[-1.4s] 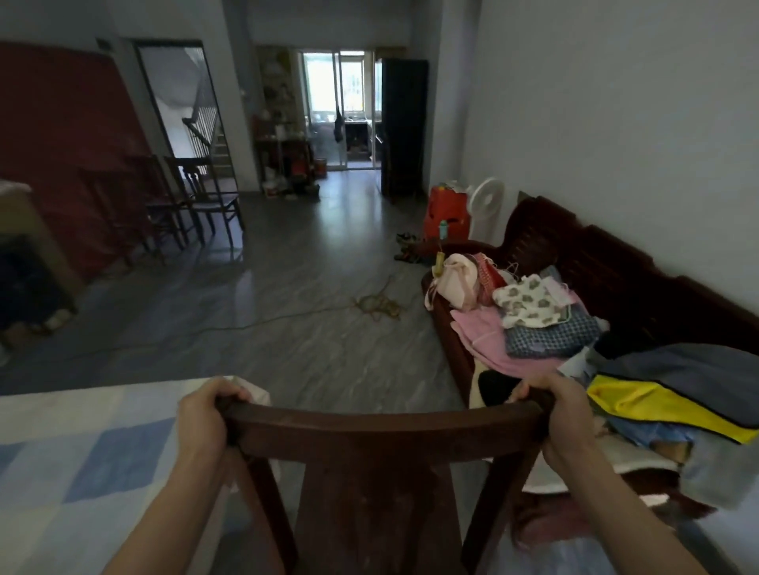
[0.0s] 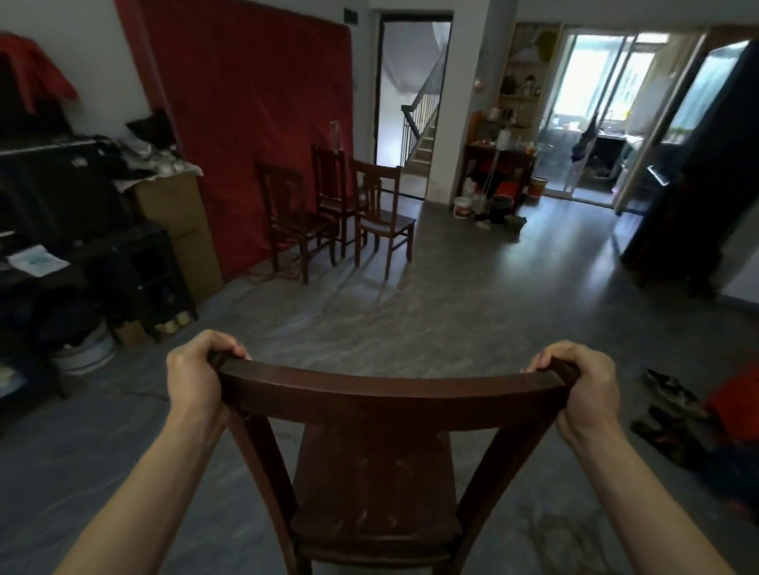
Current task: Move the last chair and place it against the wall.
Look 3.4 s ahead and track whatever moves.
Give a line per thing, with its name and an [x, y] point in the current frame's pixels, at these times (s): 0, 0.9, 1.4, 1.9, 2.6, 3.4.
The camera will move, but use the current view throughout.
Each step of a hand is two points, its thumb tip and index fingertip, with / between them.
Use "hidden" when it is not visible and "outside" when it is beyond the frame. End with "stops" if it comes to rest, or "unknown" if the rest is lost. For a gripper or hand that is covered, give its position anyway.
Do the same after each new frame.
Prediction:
dark wooden chair: [379, 456] [330, 198] [321, 170] [334, 163] [345, 168] [334, 176]
left hand: [231, 343]/[236, 352] [284, 166]/[286, 167] [295, 146]/[296, 149] [318, 144]/[319, 144] [327, 156]/[328, 155] [315, 167]/[317, 169]
right hand: [551, 354]/[538, 367] [389, 180]/[383, 180] [370, 158]/[367, 161] [377, 162]/[373, 163] [379, 169]/[375, 168] [368, 179]/[363, 180]

